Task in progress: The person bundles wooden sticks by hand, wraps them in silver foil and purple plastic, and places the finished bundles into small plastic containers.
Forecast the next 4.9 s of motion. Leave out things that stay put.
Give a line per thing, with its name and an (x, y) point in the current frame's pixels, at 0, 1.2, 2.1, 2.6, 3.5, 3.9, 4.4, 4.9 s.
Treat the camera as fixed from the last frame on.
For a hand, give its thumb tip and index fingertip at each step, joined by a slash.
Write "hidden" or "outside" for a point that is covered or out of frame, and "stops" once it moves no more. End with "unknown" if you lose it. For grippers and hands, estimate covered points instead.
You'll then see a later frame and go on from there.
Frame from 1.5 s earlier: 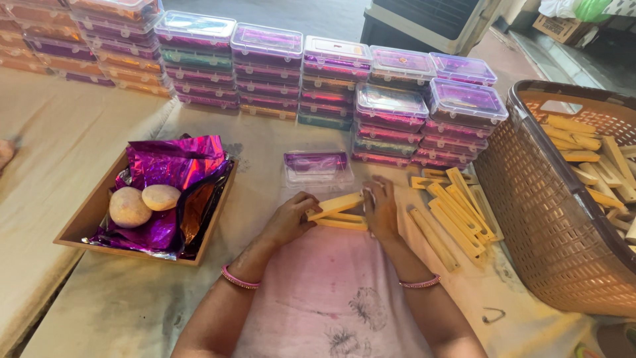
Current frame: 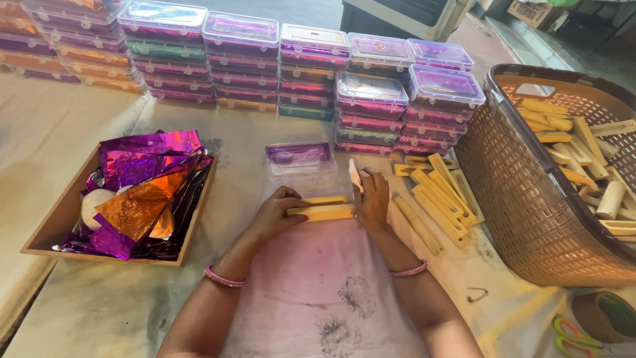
bundle of yellow wooden sticks: (322, 209) (305, 200) (317, 195) (303, 197) (321, 193) (333, 192) (321, 178) (340, 205)
pale pink cloth: (355, 176) (317, 170) (334, 175) (316, 208) (336, 196) (353, 181) (309, 176) (374, 182)
left hand: (306, 219)/(306, 203) (305, 218)/(285, 175) (311, 210)/(299, 194) (310, 201)/(303, 196) (319, 204)/(312, 182) (325, 204)/(323, 187) (313, 196)/(321, 180) (328, 202)/(331, 200)
right hand: (356, 187)/(358, 172) (320, 181)/(318, 167) (331, 179)/(336, 175) (308, 192)/(306, 183) (330, 182)/(337, 176) (349, 167)/(352, 164) (303, 200)/(308, 172) (391, 161)/(391, 152)

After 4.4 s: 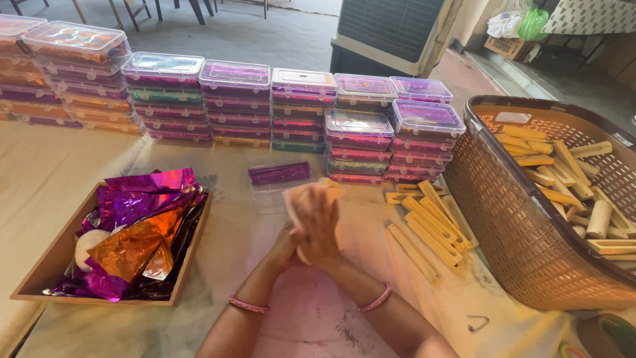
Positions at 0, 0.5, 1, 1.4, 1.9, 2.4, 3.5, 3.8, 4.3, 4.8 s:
bundle of yellow wooden sticks: (311, 207) (332, 233) (294, 201) (325, 225) (302, 230) (295, 214) (281, 209) (308, 240) (261, 217) (316, 225)
pale pink cloth: (299, 206) (364, 209) (275, 207) (346, 195) (317, 187) (327, 212) (286, 208) (329, 196) (277, 243) (329, 209)
left hand: (304, 226)/(311, 208) (319, 230)/(323, 228) (282, 209)/(296, 205) (317, 228)/(327, 218) (290, 212)/(307, 213) (296, 218)/(276, 194) (274, 209)/(286, 198) (312, 223)/(322, 211) (252, 204)/(246, 190) (306, 229)/(300, 205)
right hand: (294, 229)/(298, 201) (379, 187)/(379, 178) (294, 242)/(281, 221) (370, 185)/(353, 191) (302, 219)/(304, 195) (330, 209)/(335, 206) (277, 255)/(273, 227) (316, 210)/(326, 187) (276, 245)/(280, 221) (332, 210)/(332, 206)

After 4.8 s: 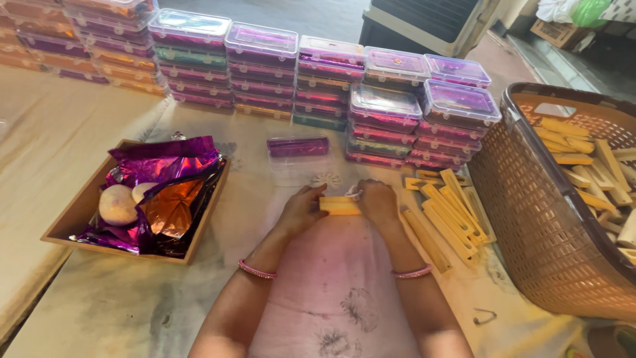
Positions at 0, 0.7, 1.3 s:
pale pink cloth: (354, 192) (374, 180) (352, 195)
left hand: (328, 209)/(325, 185) (322, 213)/(317, 195) (323, 218)/(318, 191)
right hand: (356, 193)/(356, 188) (367, 192)/(371, 181) (347, 193)/(355, 195)

